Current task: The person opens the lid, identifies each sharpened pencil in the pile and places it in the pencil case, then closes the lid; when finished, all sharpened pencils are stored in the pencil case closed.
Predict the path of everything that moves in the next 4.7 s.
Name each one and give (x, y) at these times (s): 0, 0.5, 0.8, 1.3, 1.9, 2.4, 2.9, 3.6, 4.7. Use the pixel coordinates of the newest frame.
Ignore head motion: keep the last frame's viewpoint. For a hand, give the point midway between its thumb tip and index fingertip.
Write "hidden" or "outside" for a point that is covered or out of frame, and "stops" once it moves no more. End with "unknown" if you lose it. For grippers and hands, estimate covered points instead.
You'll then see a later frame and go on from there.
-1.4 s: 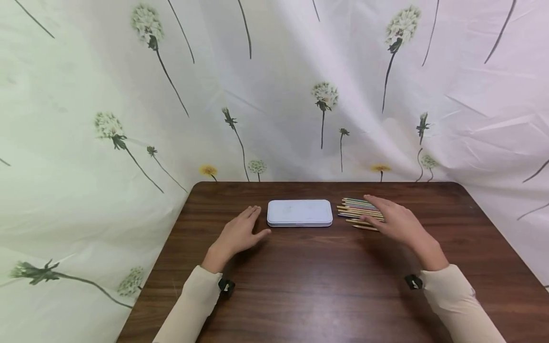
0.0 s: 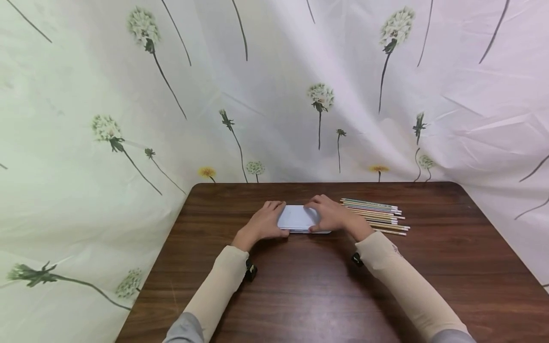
left hand: (276, 216) (278, 218) (278, 220) (278, 221) (273, 217) (263, 220) stops
right hand: (295, 218) (296, 219) (297, 221) (297, 222) (299, 216) (303, 194) (317, 184) (318, 180) (372, 197)

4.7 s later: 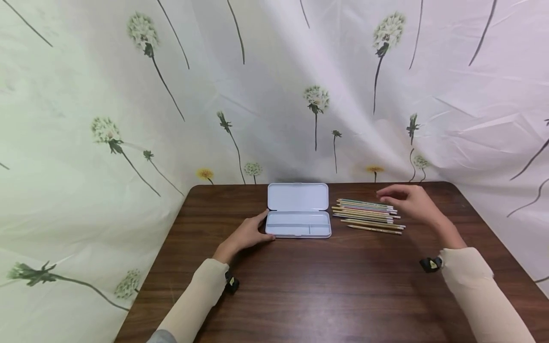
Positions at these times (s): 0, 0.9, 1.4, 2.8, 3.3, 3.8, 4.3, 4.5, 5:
sharpened yellow pencil: (375, 230) (376, 229) (376, 230) (352, 209) (320, 204) (304, 204) (297, 207) (296, 211) (299, 213)
right hand: (368, 197) (376, 229) (375, 232) (353, 208) (326, 202) (306, 202) (299, 206) (299, 208) (300, 213)

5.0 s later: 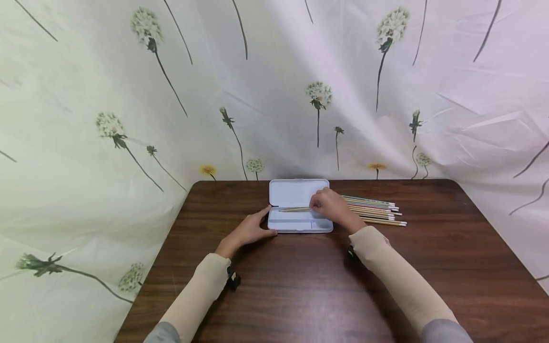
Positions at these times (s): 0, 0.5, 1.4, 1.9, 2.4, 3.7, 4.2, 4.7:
right hand: (302, 209) (302, 207) (300, 210) (319, 198) (358, 195) (384, 221) (381, 222) (377, 223)

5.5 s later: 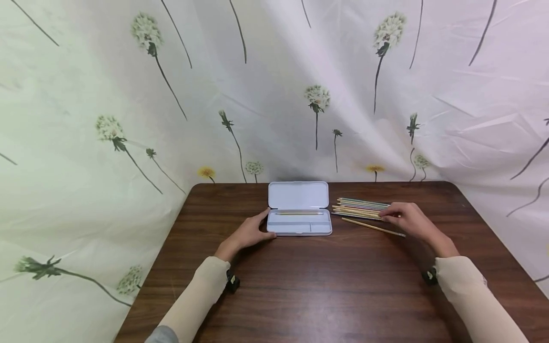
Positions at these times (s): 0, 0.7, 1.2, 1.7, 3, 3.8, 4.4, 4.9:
sharpened yellow pencil: (361, 213) (327, 202) (303, 204) (296, 211) (298, 215) stops
right hand: (369, 217) (337, 205) (314, 204) (303, 211) (302, 214) (303, 210) (321, 196) (349, 193)

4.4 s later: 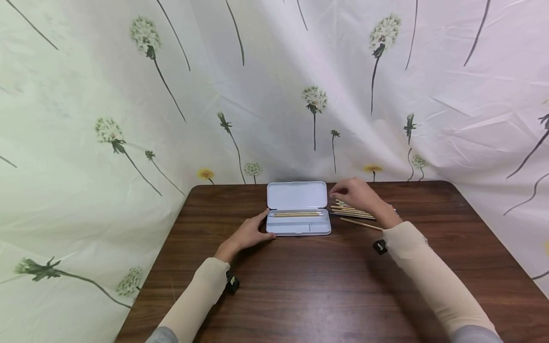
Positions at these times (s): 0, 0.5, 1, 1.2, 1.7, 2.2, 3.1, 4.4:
sharpened yellow pencil: hidden hidden hidden hidden (361, 215) (361, 215) (362, 215) (333, 195)
right hand: (320, 196) (347, 193) (369, 202) (371, 208) (371, 215) (369, 218) (368, 218) (342, 196)

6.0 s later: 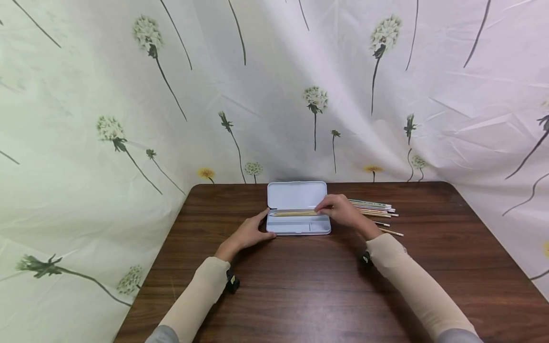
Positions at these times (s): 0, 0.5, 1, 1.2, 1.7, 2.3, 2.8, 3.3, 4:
right hand: (305, 212) (302, 216) (302, 217) (302, 215) (302, 214) (321, 199) (349, 199) (374, 202) (380, 213)

